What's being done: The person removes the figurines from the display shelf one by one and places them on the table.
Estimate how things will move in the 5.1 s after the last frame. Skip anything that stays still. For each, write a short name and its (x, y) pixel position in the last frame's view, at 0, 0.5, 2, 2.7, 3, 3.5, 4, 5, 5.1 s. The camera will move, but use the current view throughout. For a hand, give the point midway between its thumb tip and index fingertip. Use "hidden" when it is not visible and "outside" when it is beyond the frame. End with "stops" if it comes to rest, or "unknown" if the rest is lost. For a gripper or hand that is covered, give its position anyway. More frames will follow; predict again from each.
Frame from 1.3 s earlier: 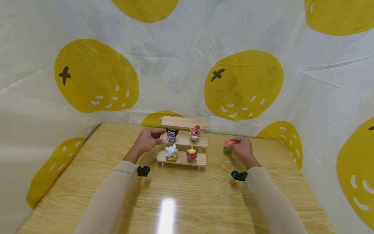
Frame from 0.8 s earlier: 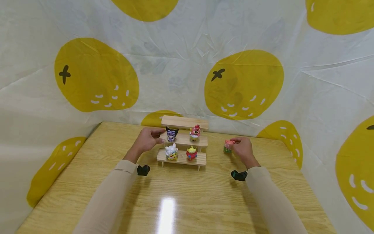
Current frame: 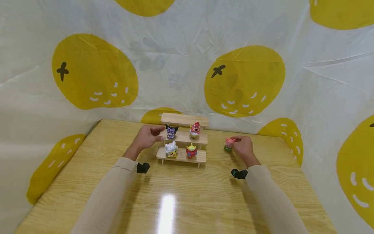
right hand: (233, 141) (233, 142) (232, 135) (217, 137) (212, 136) (202, 133) (198, 132) (200, 131) (202, 131)

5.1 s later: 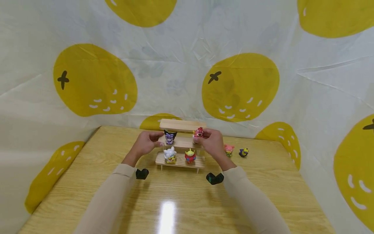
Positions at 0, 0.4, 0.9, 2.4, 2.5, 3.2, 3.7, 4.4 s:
red bear figurine with white base: (198, 135) (203, 135) (208, 137) (223, 142) (224, 142) (229, 144) (232, 145) (237, 146)
right hand: (200, 135) (205, 137) (210, 138) (225, 143) (226, 143) (231, 145) (234, 146) (240, 146)

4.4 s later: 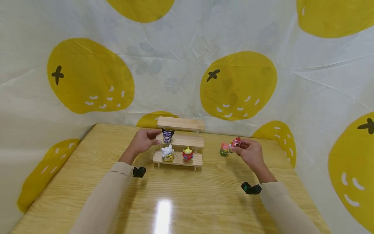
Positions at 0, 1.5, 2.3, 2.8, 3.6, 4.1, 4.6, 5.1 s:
red bear figurine with white base: (235, 144) (243, 148) (245, 149) (246, 149) (247, 151) stops
right hand: (238, 145) (247, 148) (249, 150) (250, 150) (251, 151) stops

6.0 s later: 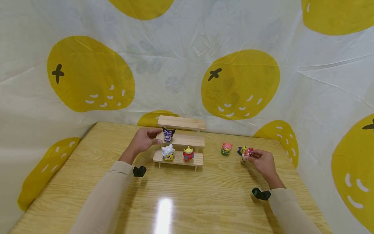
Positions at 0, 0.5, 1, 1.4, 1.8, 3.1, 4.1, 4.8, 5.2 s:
right hand: (252, 155) (253, 156) (251, 156) (252, 156) (251, 157) (249, 159) (259, 151) (236, 145) (222, 142)

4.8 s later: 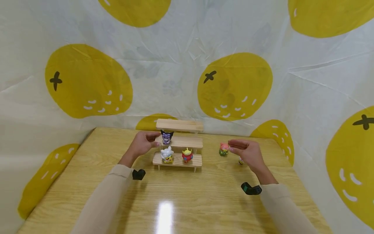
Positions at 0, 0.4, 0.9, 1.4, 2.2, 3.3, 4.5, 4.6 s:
purple figurine with black ears: (167, 137) (167, 137) (167, 137) (167, 137) (167, 137) (171, 137) (182, 137) (184, 137)
right hand: (233, 145) (219, 142) (202, 138) (189, 138) (171, 136) (172, 135) (184, 135) (185, 135)

